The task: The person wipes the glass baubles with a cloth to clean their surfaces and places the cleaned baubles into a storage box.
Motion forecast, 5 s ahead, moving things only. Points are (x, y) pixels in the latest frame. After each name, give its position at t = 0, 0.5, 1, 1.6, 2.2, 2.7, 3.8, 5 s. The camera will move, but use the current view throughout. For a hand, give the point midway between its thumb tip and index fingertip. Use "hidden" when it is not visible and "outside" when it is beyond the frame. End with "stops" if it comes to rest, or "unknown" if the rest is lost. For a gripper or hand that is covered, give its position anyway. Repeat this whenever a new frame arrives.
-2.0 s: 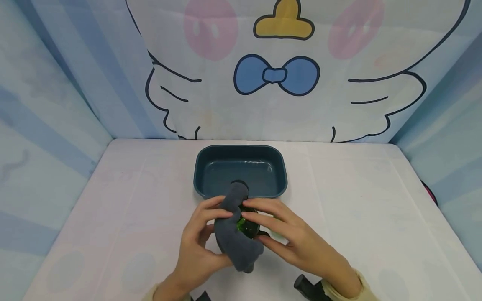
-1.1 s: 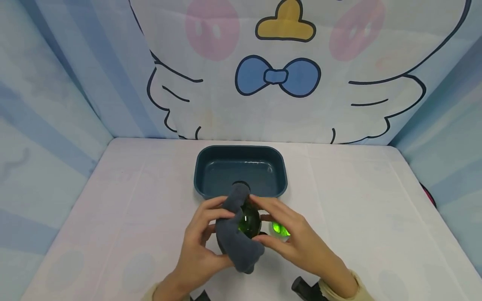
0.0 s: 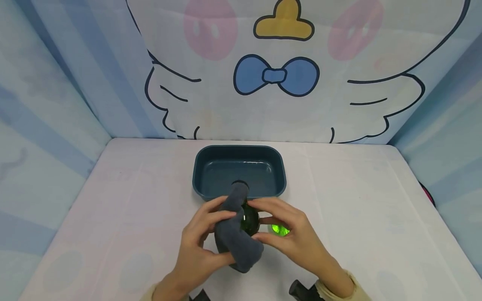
right hand: (252, 219) (253, 221) (254, 224) (255, 223) (256, 224) (255, 225) (255, 222) (254, 230)

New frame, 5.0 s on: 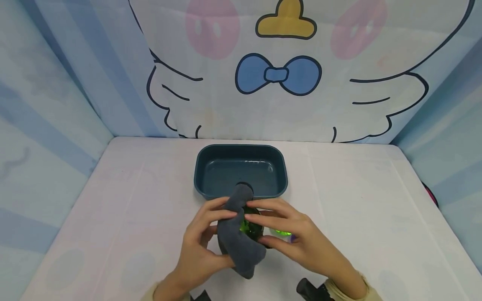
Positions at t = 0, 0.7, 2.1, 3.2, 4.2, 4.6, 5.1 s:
right hand: (255, 229) (256, 221) (256, 228) (254, 221) (254, 218) (255, 228) (254, 229)

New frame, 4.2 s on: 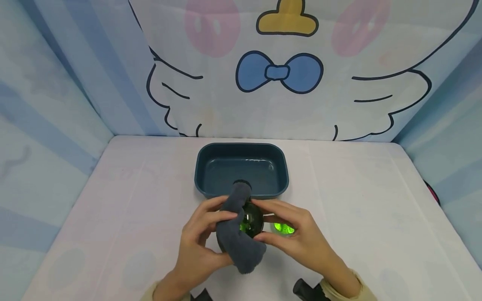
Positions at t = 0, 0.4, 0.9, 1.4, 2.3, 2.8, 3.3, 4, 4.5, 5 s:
right hand: (255, 218) (256, 228) (255, 228) (256, 218) (257, 219) (256, 223) (256, 223) (256, 222) (255, 229) (259, 223)

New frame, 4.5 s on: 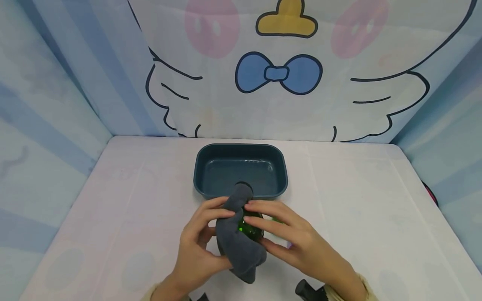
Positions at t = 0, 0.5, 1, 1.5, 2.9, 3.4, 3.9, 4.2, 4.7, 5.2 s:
right hand: (254, 230) (258, 224) (256, 225) (255, 227) (255, 225) (255, 221) (255, 227) (256, 218) (256, 226) (256, 219)

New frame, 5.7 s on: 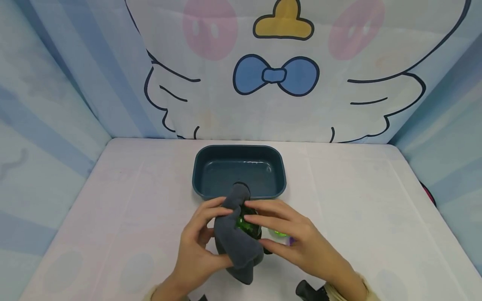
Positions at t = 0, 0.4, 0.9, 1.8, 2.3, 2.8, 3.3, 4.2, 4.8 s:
right hand: (253, 229) (254, 221) (254, 223) (253, 218) (251, 228) (253, 219) (255, 221) (253, 218) (253, 226)

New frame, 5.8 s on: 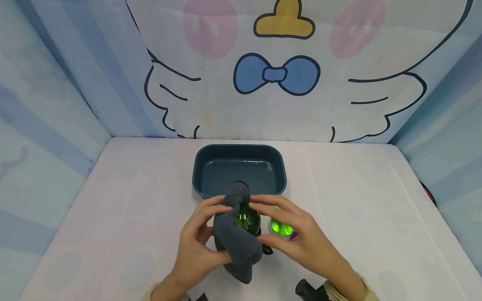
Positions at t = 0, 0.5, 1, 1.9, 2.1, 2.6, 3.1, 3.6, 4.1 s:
gray cloth: (233, 236) (235, 236) (234, 236) (237, 234) (237, 234) (237, 233) (231, 231) (222, 232) (216, 236)
green glass bauble: (248, 219) (250, 220) (248, 218) (252, 218) (251, 217) (251, 216) (250, 211) (248, 198) (241, 183)
left hand: (238, 226) (240, 227) (240, 226) (242, 227) (242, 227) (241, 225) (235, 221) (222, 223) (216, 227)
right hand: (254, 221) (253, 220) (254, 218) (253, 215) (253, 215) (254, 214) (256, 208) (252, 196) (244, 181)

